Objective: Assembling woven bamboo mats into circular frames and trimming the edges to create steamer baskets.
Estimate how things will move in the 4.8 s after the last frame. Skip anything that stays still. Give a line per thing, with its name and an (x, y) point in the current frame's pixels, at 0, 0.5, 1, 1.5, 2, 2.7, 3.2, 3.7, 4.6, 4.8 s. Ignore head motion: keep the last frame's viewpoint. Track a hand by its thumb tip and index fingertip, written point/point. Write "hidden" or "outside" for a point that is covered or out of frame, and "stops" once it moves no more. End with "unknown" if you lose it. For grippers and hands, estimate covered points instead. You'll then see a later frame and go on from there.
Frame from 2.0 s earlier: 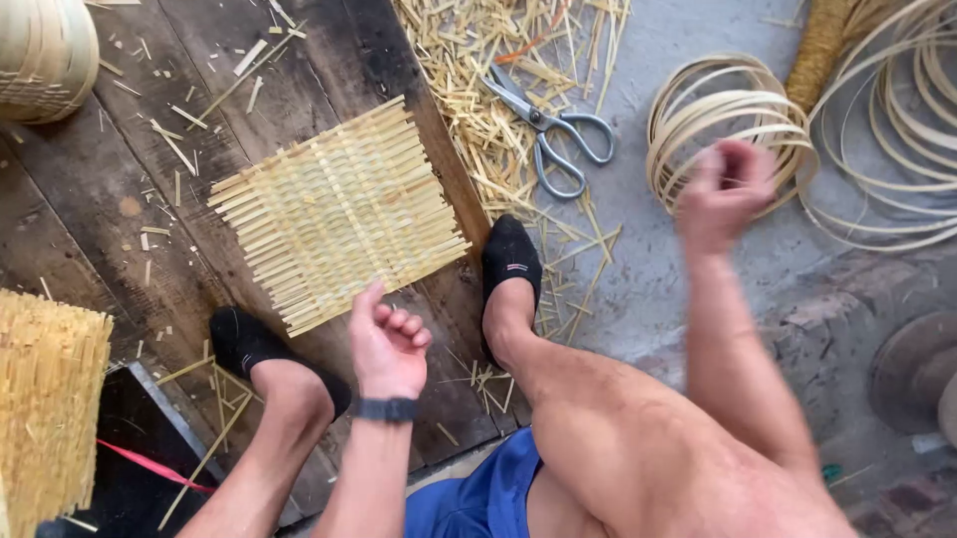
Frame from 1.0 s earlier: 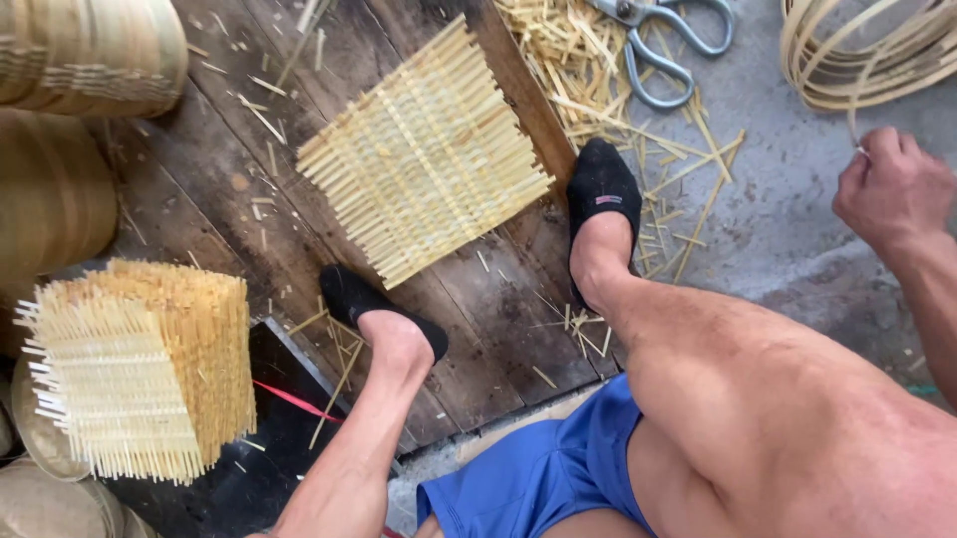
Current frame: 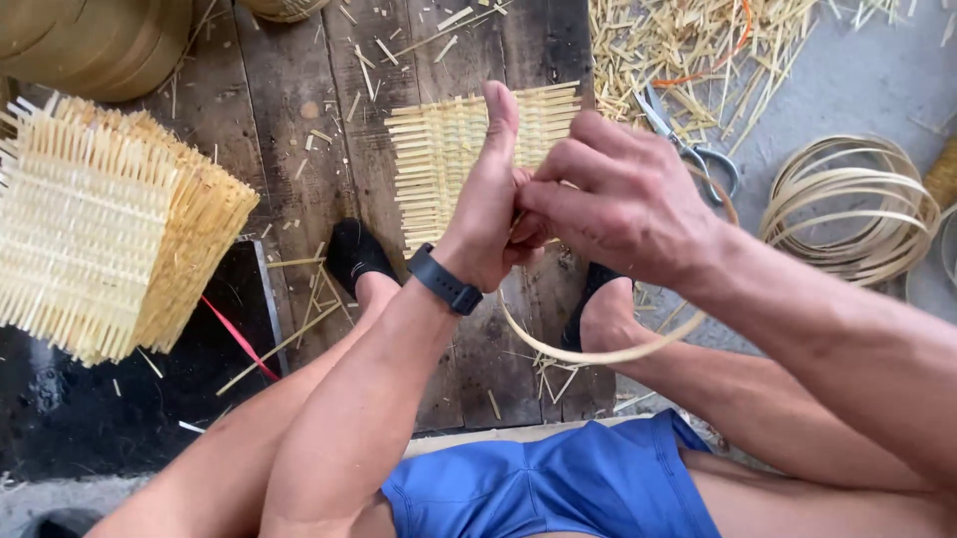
woven bamboo mat: (471, 161) (471, 161) (471, 161) (471, 161) (471, 161) (471, 161) (485, 183) (500, 168) (473, 185) (516, 104)
thin bamboo hoop: (619, 257) (556, 187) (511, 172) (469, 175) (476, 182) (477, 192) (482, 185) (482, 153) (468, 168) (516, 99)
left hand: (478, 97)/(517, 205) (435, 111)/(497, 156) (419, 124)/(423, 160) (407, 177)/(399, 170) (414, 193)/(404, 187) (418, 204)/(411, 201) (442, 141)/(431, 130) (465, 100)/(465, 106) (473, 113)/(466, 110) (512, 113)/(499, 93)
right hand: (542, 226)/(530, 207) (563, 138)/(575, 103) (598, 98)/(602, 137) (532, 159)/(539, 146) (538, 161)/(543, 152) (536, 173)/(542, 164) (480, 253)/(472, 166) (454, 237)/(437, 184) (639, 37)/(633, 41) (824, 89)/(824, 96)

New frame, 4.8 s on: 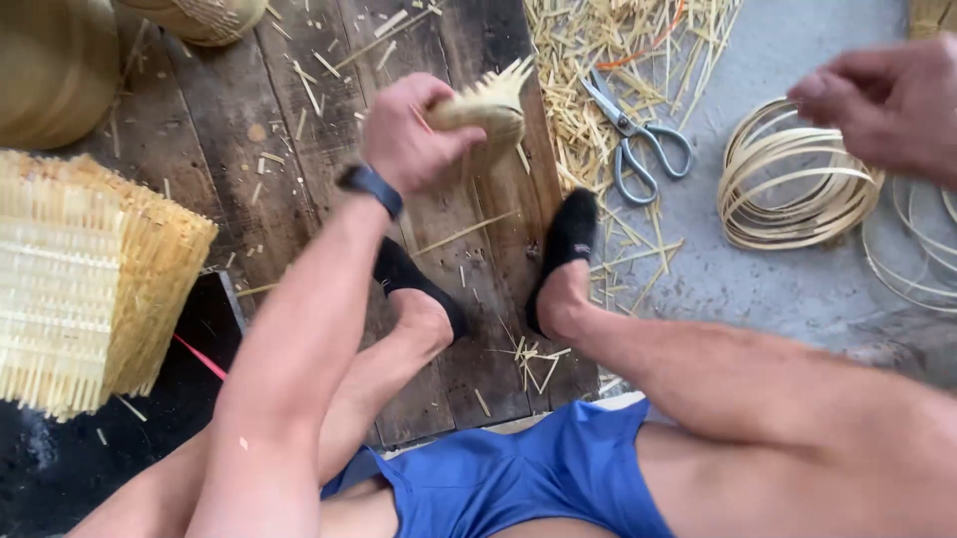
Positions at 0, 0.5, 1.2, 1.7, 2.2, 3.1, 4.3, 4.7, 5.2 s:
woven bamboo mat: (481, 117) (478, 120) (488, 135) (475, 145) (486, 148) (495, 131) (494, 128) (500, 127) (501, 134)
thin bamboo hoop: (478, 123) (460, 145) (475, 163) (469, 169) (478, 172) (484, 158) (482, 157) (486, 157) (488, 163)
round wooden mold: hidden (465, 138) (477, 160) (474, 167) (483, 172) (488, 160) stops
large metal scissors: (628, 130) (610, 124) (588, 167) (574, 174) (563, 152) (561, 141) (567, 141) (570, 146) (558, 133)
left hand: (476, 137)/(461, 118) (509, 172)/(451, 129) (514, 200)/(484, 123) (517, 197)/(464, 123) (508, 206)/(474, 123) (520, 185)/(485, 114) (519, 187)/(499, 121) (520, 187)/(478, 112) (521, 187)/(486, 115)
right hand: (779, 88)/(780, 93) (622, 180)/(643, 143) (561, 194)/(567, 202) (571, 197)/(606, 178) (578, 167)/(604, 151) (575, 163)/(605, 141) (582, 156)/(610, 135) (585, 164)/(615, 147) (572, 151)/(604, 126)

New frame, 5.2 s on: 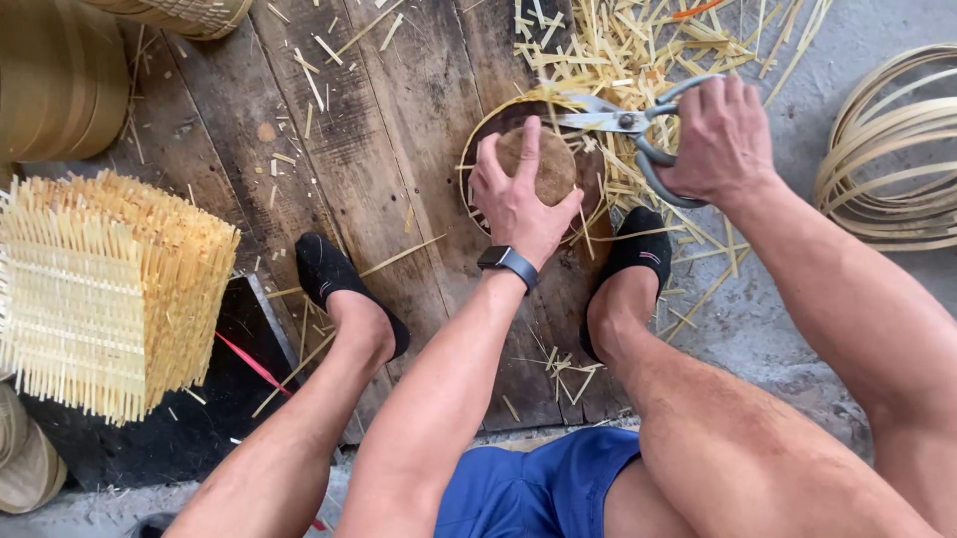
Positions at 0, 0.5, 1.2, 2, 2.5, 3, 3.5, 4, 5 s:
woven bamboo mat: (534, 169) (539, 173) (538, 181) (549, 187) (550, 205) (547, 181) (520, 169) (504, 191) (494, 137)
thin bamboo hoop: (534, 170) (539, 173) (538, 181) (549, 187) (550, 205) (547, 181) (525, 172) (504, 191) (494, 137)
round wooden mold: (535, 167) (541, 170) (542, 183) (550, 191) (553, 205) (547, 176) (547, 180) (619, 181) (736, 162)
large metal scissors: (632, 121) (628, 118) (670, 111) (724, 88) stops
left hand: (575, 194)/(531, 115) (572, 206)/(535, 115) (537, 236)/(575, 148) (579, 111)/(553, 107) (490, 187)/(481, 181) (504, 227)/(515, 222) (496, 218)/(494, 209) (427, 165)/(458, 189) (476, 220)/(497, 199)
right hand: (650, 142)/(700, 107) (648, 143)/(699, 106) (690, 146)/(730, 151) (616, 169)/(624, 173) (632, 174)/(635, 171) (601, 215)/(595, 225) (589, 219)/(634, 147) (643, 200)/(649, 138) (707, 182)/(790, 122)

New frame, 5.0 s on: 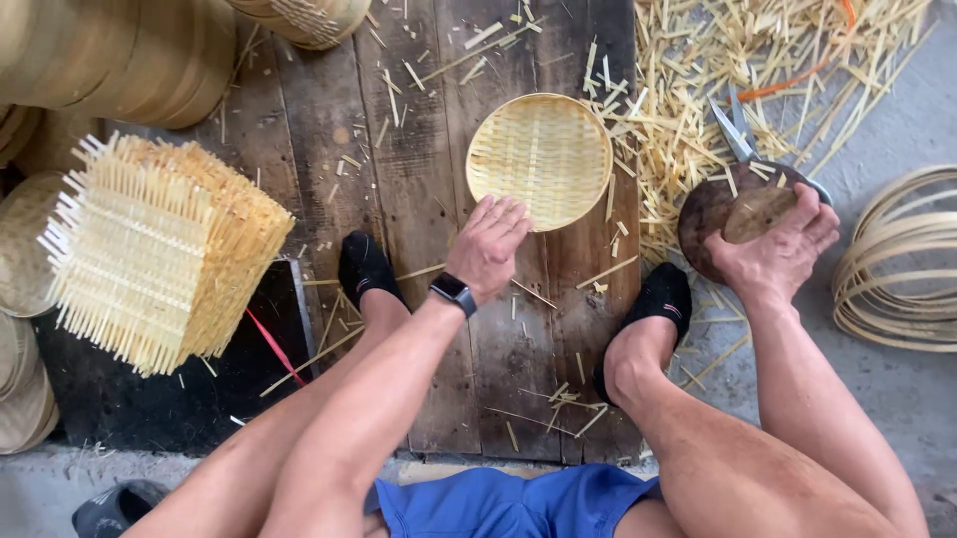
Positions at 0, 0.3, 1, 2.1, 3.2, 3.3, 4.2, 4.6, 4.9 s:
woven bamboo mat: (538, 161) outside (572, 194) (559, 217) stops
thin bamboo hoop: (538, 161) outside (572, 194) (559, 217) stops
left hand: (508, 233)/(530, 217) (397, 93)/(434, 68) (502, 263)/(539, 244) (497, 202)/(496, 203) (501, 215)/(498, 204) (504, 216)/(496, 200) (503, 210)/(502, 205) (504, 217)/(470, 194) (505, 235)/(465, 212)
right hand: (720, 235)/(799, 193) (723, 236)/(806, 194) (640, 217)/(641, 192) (626, 220)/(634, 214) (514, 192)/(499, 193) (516, 189)/(503, 196) (526, 185)/(499, 194) (502, 189)/(506, 196) (506, 191)/(497, 197)

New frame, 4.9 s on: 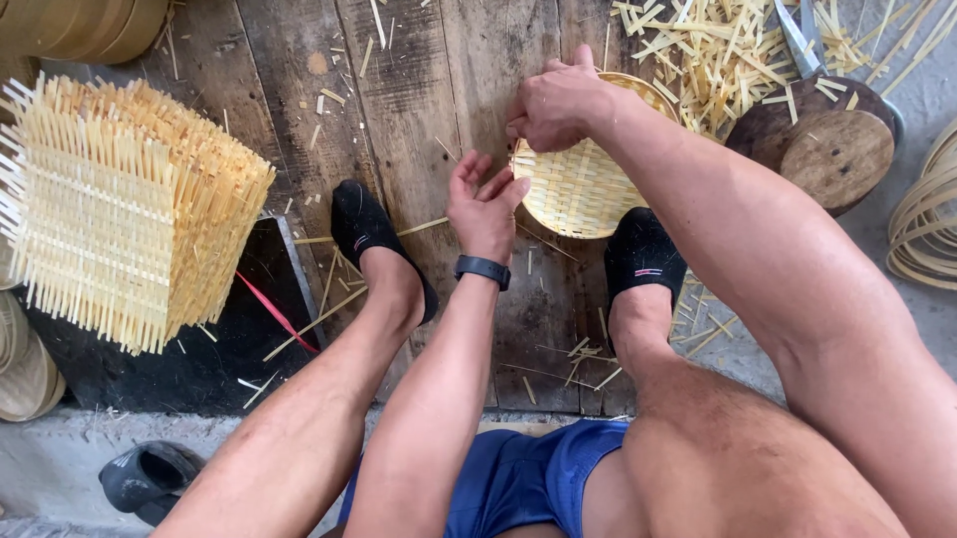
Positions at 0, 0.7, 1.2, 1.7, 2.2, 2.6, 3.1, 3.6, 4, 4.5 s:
woven bamboo mat: (589, 161) (590, 161) (597, 161) (596, 157) (595, 156) (595, 159) (603, 161) (604, 153) (594, 136) (593, 127)
thin bamboo hoop: (595, 155) (596, 155) (600, 155) (601, 151) (598, 151) (597, 156) (603, 161) (604, 153) (594, 136) (593, 127)
left hand: (522, 181)/(475, 153) (518, 179)/(485, 159) (521, 177)/(497, 159) (520, 177)/(493, 157) (512, 167)/(496, 143) (516, 167)/(511, 137) (524, 146)/(526, 139) (516, 155)/(524, 128) (489, 145)/(487, 122) (538, 188)/(530, 153)
right hand: (523, 126)/(513, 133) (518, 129)/(516, 135) (521, 129)/(517, 134) (518, 126)/(516, 128) (517, 127)/(517, 126) (572, 61)/(561, 54) (692, 164)/(688, 153) (691, 156)/(686, 148) (699, 128)/(693, 118) (699, 142)/(690, 134)

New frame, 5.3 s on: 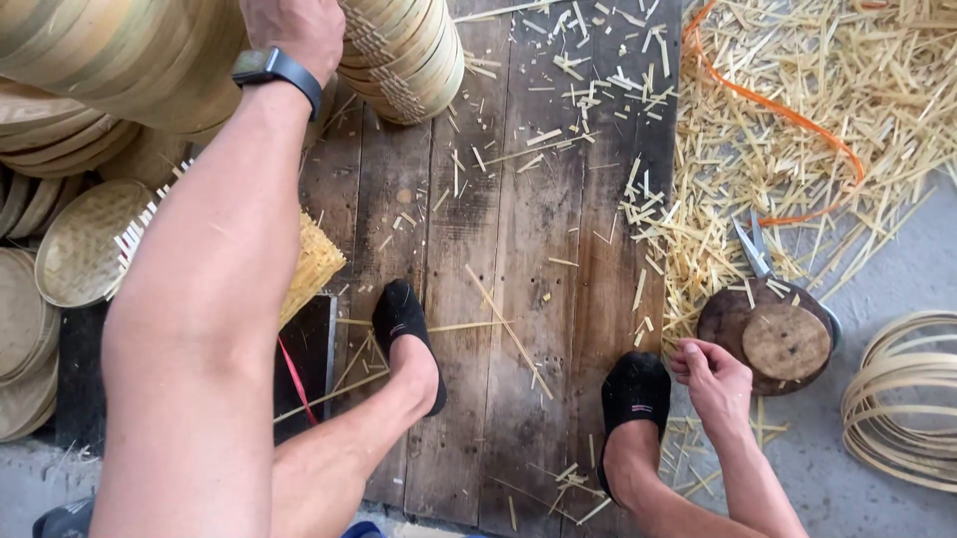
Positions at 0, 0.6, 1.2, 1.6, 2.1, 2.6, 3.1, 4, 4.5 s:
round wooden mold: (770, 338) (770, 338) (759, 332) (595, 279) (575, 280) (575, 280) (575, 280) hidden hidden
woven bamboo mat: (135, 247) (135, 247) (135, 247) (135, 247) (188, 261) (153, 209) (184, 182) (581, 276) (587, 266)
right hand: (689, 345)/(680, 343) (768, 330)/(762, 325) (749, 335)/(828, 308) (660, 282)/(639, 279) (652, 308)/(640, 308) (655, 314)/(641, 314) (660, 313)/(643, 313) (648, 293)/(655, 280) outside

